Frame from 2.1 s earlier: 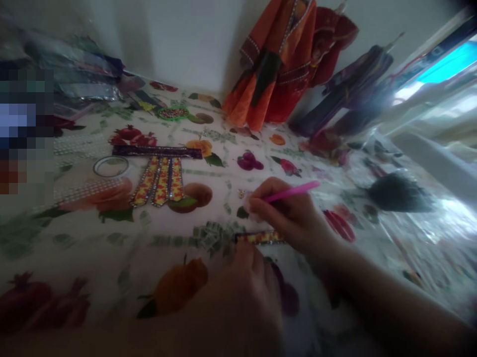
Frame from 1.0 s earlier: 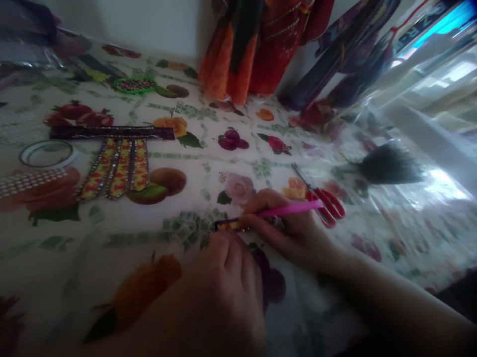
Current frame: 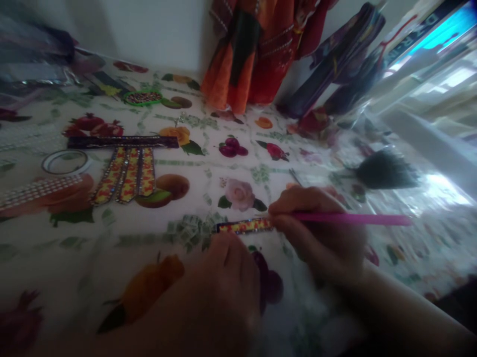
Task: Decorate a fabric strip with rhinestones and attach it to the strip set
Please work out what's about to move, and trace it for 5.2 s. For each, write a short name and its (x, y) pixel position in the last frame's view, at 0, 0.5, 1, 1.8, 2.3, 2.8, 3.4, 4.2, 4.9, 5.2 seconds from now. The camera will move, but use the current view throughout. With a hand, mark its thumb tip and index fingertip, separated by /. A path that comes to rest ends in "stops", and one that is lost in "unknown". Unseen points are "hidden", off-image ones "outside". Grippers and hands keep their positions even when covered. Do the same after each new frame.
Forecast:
pink rhinestone picker pen: (332, 218) (259, 176) (254, 175) (259, 175) (286, 206) (282, 211) (287, 211) (288, 209) (298, 209) (296, 206)
yellow patterned fabric strip with dark border: (244, 226) (248, 225) (246, 224) (246, 224) (247, 224) (244, 225) (246, 225) (246, 224) (248, 219) (252, 217)
left hand: (242, 282)/(245, 259) (248, 273)/(246, 254) (250, 271)/(247, 253) (250, 270)/(246, 253) (249, 275)/(250, 250) (251, 273)/(249, 249) (249, 276)/(246, 254) (248, 274)/(246, 254) (237, 244)/(243, 238) (231, 196)/(237, 197)
right hand: (273, 217)/(274, 219) (235, 187)/(233, 187) (232, 184)/(230, 187) (235, 183)/(233, 187) (257, 217)/(251, 214) (253, 222)/(247, 215) (258, 221)/(254, 219) (258, 220)/(254, 217) (266, 213)/(254, 202) (269, 199)/(253, 193)

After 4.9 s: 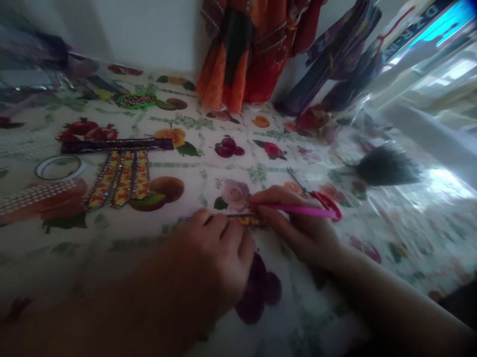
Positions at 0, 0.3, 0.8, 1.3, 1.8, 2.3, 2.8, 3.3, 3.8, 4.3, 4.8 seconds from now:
pink rhinestone picker pen: (293, 209) (291, 206) (273, 218) (295, 200) (313, 193) (308, 199) (305, 196) (302, 196) (302, 195) stops
yellow patterned fabric strip with dark border: (243, 220) (246, 218) (253, 214) (261, 209) (276, 208) (257, 212) stops
left hand: (232, 246)/(239, 239) (225, 197)/(231, 197) (230, 191)/(237, 189) (244, 234)/(267, 227) (240, 232)/(282, 222) (257, 208)/(252, 191) (248, 206)/(243, 194) (249, 206)/(244, 196) (249, 206)/(246, 197) (249, 207)/(246, 198) (248, 211)/(243, 201)
right hand: (262, 214)/(249, 202) (264, 199)/(247, 193) (240, 231)/(236, 203) (269, 212)/(259, 192) (277, 214)/(274, 189) (275, 221)/(267, 196) (275, 211)/(268, 194) (271, 205)/(264, 194) (272, 213)/(266, 193) (273, 208)/(270, 193) (272, 208)/(267, 195)

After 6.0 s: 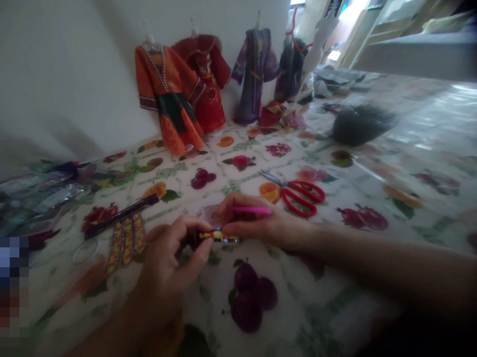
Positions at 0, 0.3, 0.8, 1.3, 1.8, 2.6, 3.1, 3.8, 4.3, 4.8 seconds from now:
pink rhinestone picker pen: (247, 209) (249, 208) (262, 196) (256, 197) (261, 217) (266, 186) (234, 179) (231, 184) (232, 178) (234, 188)
yellow patterned fabric strip with dark border: (218, 236) (226, 237) (219, 221) (216, 224) (225, 233) (230, 233) stops
left hand: (208, 235)/(208, 231) (204, 232)/(207, 229) (193, 223)/(202, 220) (197, 225)/(203, 218) (209, 247)/(214, 248) (222, 278)/(234, 255) (230, 275)/(234, 260) stops
right hand: (222, 231)/(219, 217) (223, 227)/(221, 216) (234, 214)/(231, 202) (235, 220)/(230, 204) (241, 229)/(238, 223) (243, 184)/(233, 180) (219, 190)/(223, 197) (218, 195)/(223, 198) (218, 190)/(223, 198) (216, 203)/(220, 210)

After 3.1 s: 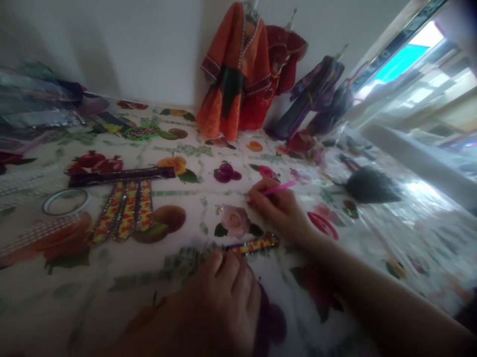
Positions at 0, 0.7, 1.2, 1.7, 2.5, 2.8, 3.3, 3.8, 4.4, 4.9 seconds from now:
pink rhinestone picker pen: (274, 189) (267, 192) (274, 188) (292, 201) (276, 228) (288, 237) (324, 251) (285, 238) (277, 244) (290, 227)
yellow patterned fabric strip with dark border: (252, 245) (252, 244) (253, 245) (252, 244) (247, 247) (248, 247) (249, 247) (248, 247) (243, 249) (246, 245)
left hand: (244, 292)/(246, 275) (243, 290)/(247, 272) (244, 292)/(246, 272) (245, 292)/(247, 275) (249, 299)/(249, 274) (244, 302)/(250, 279) (246, 300)/(251, 279) (245, 296)/(248, 275) (247, 304)/(250, 274) (247, 299)/(248, 275)
right hand: (252, 193)/(251, 202) (248, 198)/(249, 203) (252, 193)/(254, 204) (260, 208)/(262, 218) (249, 239)/(246, 239) (257, 245)/(253, 244) (273, 250)/(268, 249) (256, 246)/(253, 244) (250, 249)/(248, 246) (262, 230)/(261, 235)

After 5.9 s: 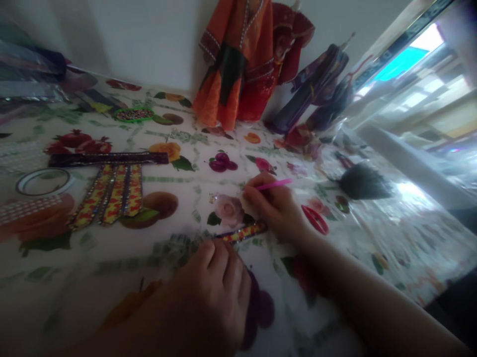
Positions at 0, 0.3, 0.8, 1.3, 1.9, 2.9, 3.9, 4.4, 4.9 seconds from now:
pink rhinestone picker pen: (268, 185) (265, 187) (268, 184) (264, 184) (269, 181) (271, 222) (277, 225) (270, 225) (265, 230)
yellow patterned fabric strip with dark border: (241, 233) (241, 233) (241, 233) (241, 233) (241, 233) (236, 235) (236, 235) (233, 236) (232, 237)
right hand: (249, 190)/(248, 197) (246, 191)/(247, 196) (248, 187)/(247, 191) (247, 188)/(246, 192) (249, 185)/(247, 190) (244, 232)/(242, 232) (246, 233)/(244, 232) (242, 234)/(238, 231) (241, 235)/(237, 232)

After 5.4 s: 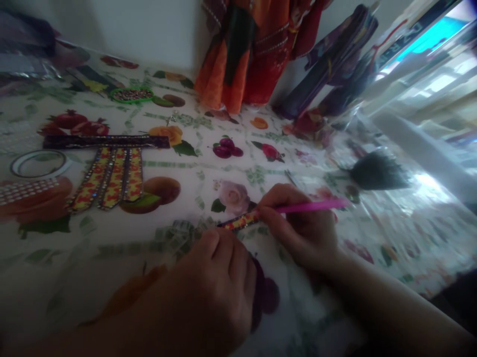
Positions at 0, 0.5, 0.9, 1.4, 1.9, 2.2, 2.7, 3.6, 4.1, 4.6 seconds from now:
pink rhinestone picker pen: (300, 207) (286, 211) (286, 210) (301, 181) (256, 167) (255, 167) (253, 166) (257, 164) (252, 166) (249, 167)
left hand: (244, 274)/(240, 257) (239, 274)/(240, 250) (236, 273)/(243, 250) (235, 270)/(240, 252) (240, 268)/(242, 249) stops
right hand: (263, 212)/(262, 217) (257, 216)/(256, 218) (259, 214)/(258, 216) (264, 188)/(263, 191) (233, 172)/(233, 179) (232, 173)/(232, 178) (231, 174)/(231, 177) (234, 171)/(235, 178) (230, 174)/(231, 178) (229, 173)/(230, 181)

